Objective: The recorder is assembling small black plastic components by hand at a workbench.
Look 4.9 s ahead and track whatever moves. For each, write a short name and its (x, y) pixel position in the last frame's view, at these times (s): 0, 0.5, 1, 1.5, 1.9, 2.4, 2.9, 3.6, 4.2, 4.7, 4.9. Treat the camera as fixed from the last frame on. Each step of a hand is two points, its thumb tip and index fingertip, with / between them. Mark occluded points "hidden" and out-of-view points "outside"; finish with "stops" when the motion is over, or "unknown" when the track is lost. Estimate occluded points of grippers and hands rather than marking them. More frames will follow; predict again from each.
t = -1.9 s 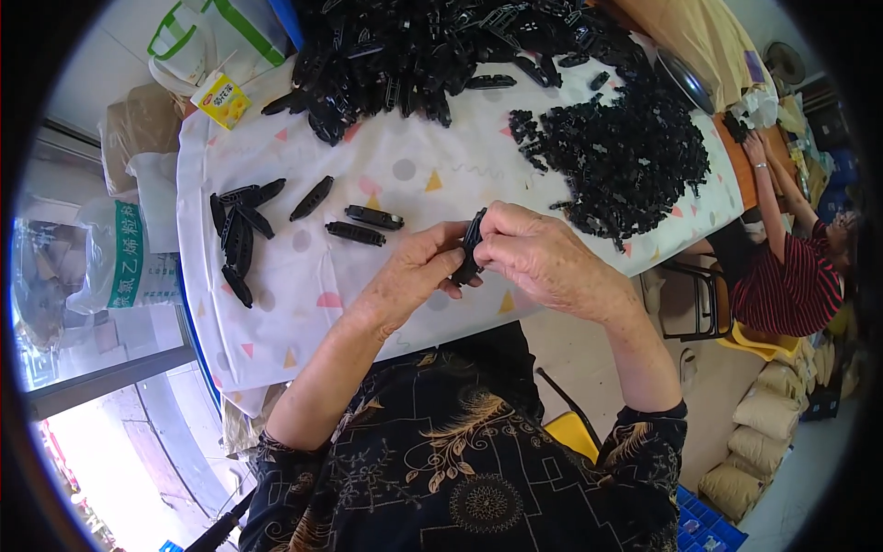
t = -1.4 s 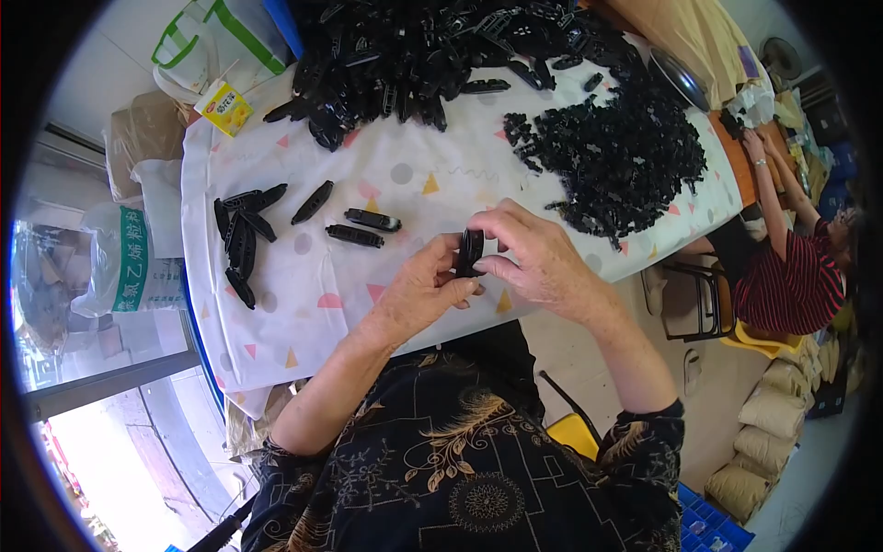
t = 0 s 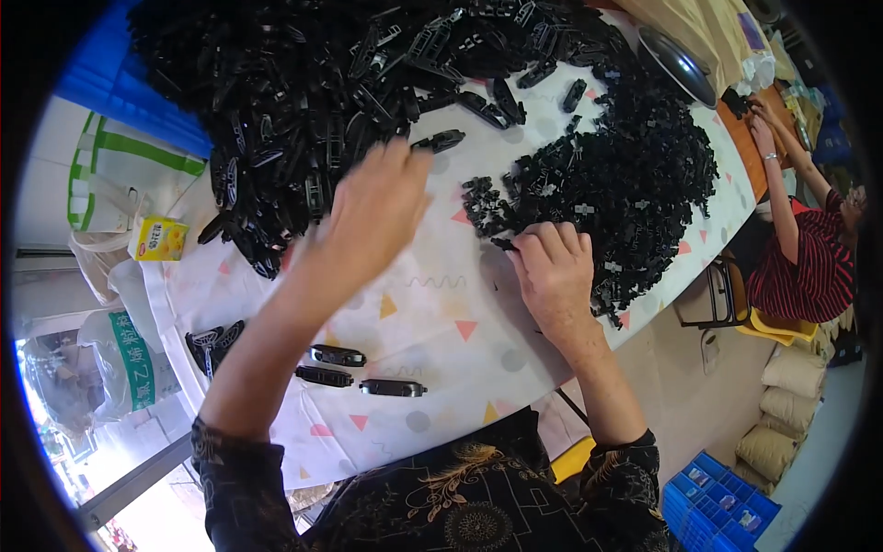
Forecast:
long black plastic housing: (439, 142) (439, 182) (454, 345) (460, 400) (462, 378) (462, 380) (460, 381) (473, 395) (392, 408) (356, 403) (356, 403)
small black plastic clip: (505, 244) (536, 276) (472, 375) hidden hidden hidden hidden hidden hidden hidden hidden
left hand: (416, 201)/(422, 176) (424, 209)/(414, 191) (462, 383)/(452, 333) (466, 412)/(463, 363) (464, 404)/(458, 357) (463, 403)/(451, 354) (463, 405)/(448, 355) (474, 415)/(466, 361) (384, 429)/(396, 385) (421, 201)/(435, 168) (466, 112)/(480, 99)
right hand: (520, 255)/(525, 247) (551, 280)/(549, 269) (488, 375)/(484, 370) (493, 413)/(485, 416) (481, 392)/(485, 386) (476, 396)/(477, 392) (477, 394)/(477, 389) (470, 415)/(462, 390) (546, 287)/(548, 273) (542, 194)/(554, 183) (539, 192)/(546, 177)

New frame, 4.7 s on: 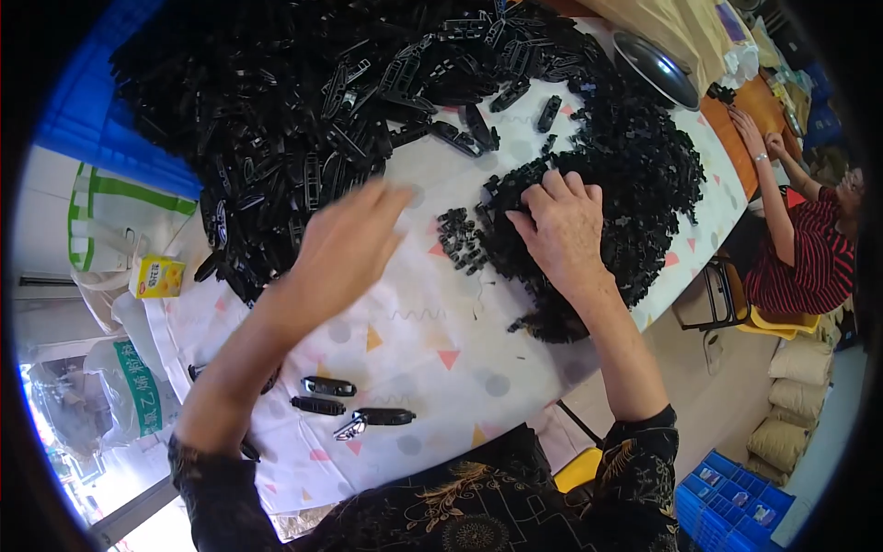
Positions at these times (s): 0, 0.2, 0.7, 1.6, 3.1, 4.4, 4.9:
long black plastic housing: (455, 138) (460, 142) (448, 228) (403, 431) (481, 400) (458, 422) (444, 443)
small black plastic clip: hidden hidden (512, 228) (459, 426) (491, 401) hidden hidden
left hand: (397, 236)/(408, 204) (440, 141)/(453, 126) (453, 250)/(442, 229) (436, 445)/(429, 415) (485, 424)/(472, 374) (466, 436)/(455, 396) (455, 458)/(439, 419)
right hand: (519, 217)/(531, 206) (516, 216)/(522, 201) (513, 235)/(514, 234) (478, 432)/(477, 430) (498, 422)/(504, 428) (468, 443)/(466, 413) (441, 458)/(438, 438)

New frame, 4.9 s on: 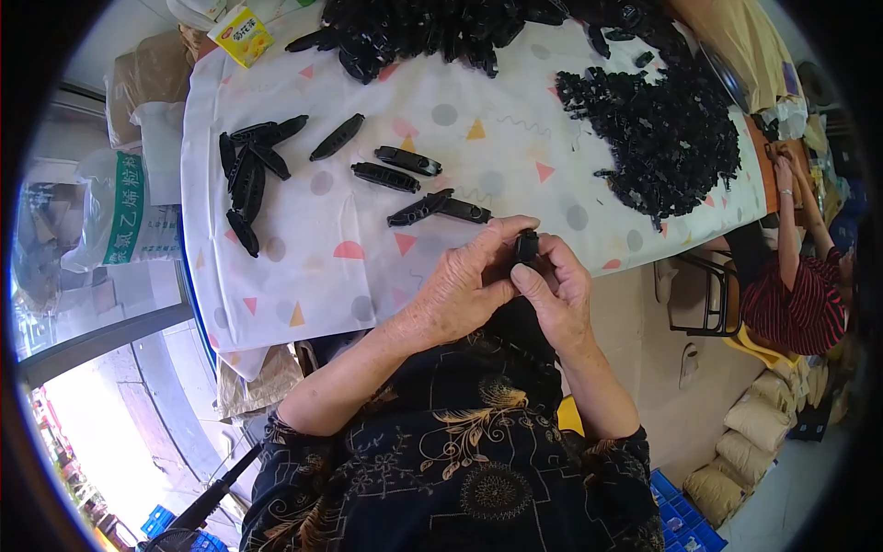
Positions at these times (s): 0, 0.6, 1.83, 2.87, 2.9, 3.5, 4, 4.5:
long black plastic housing: (419, 208) (419, 208) (370, 216) hidden hidden hidden hidden hidden
long black plastic housing: (526, 250) (546, 248) hidden hidden hidden hidden hidden hidden
handful of small black clips: hidden hidden hidden hidden hidden hidden (578, 91) (561, 118)
long black plastic housing: (306, 41) (306, 41) (306, 41) (306, 41) (306, 41) (326, 37) (316, 55) (338, 61)
left hand: (523, 282)/(528, 221) (533, 267)/(558, 223) (459, 192)/(454, 174) (186, 168)/(180, 167) (181, 170)/(174, 169) (322, 70)/(334, 25) (340, 72)/(352, 29) (335, 75)/(349, 34)
right hand: (515, 270)/(515, 249) (545, 260)/(543, 240) (557, 213)/(551, 207) (545, 215)/(539, 213) (540, 214)/(534, 211) (522, 224)/(515, 219) (608, 117)/(622, 95) (554, 136)/(560, 106)

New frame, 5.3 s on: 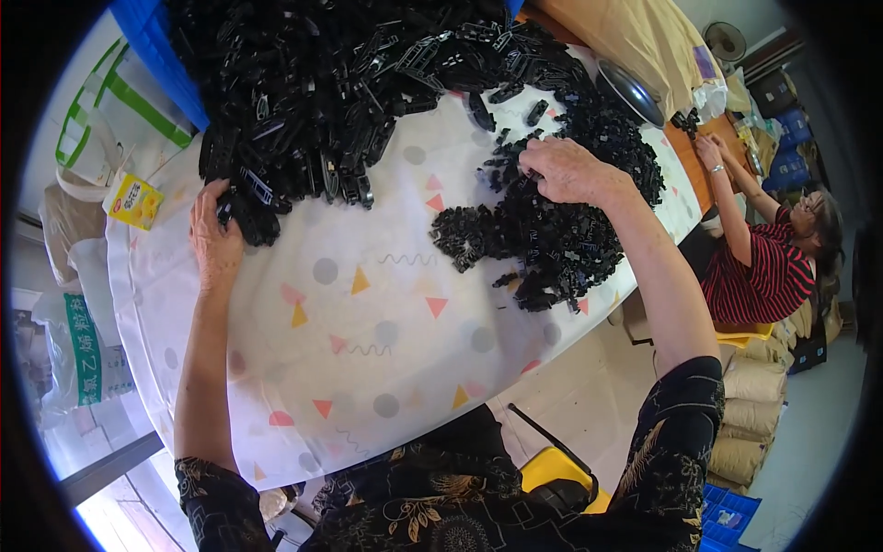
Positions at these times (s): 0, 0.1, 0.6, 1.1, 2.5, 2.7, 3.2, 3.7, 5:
long black plastic housing: hidden hidden hidden (489, 159) (408, 190) stops
long black plastic housing: hidden hidden hidden hidden (390, 211) (337, 254) (316, 289) stops
right hand: (549, 183)/(534, 175) (547, 186)/(533, 177) (532, 185)/(520, 168) (506, 160)/(501, 150) (504, 165)/(497, 138) (564, 198)/(549, 169) (583, 192)/(564, 155) (543, 194)/(529, 180) (535, 150)/(555, 117)

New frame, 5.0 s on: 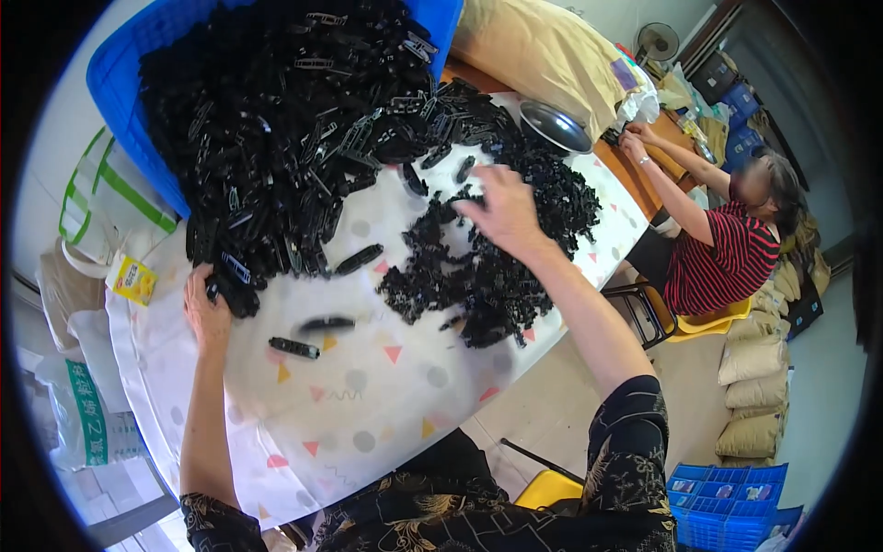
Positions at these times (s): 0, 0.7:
long black plastic housing: (327, 324) (329, 381)
long black plastic housing: (211, 287) (205, 304)
right hand: (464, 206)/(478, 172) (496, 168)/(504, 149)

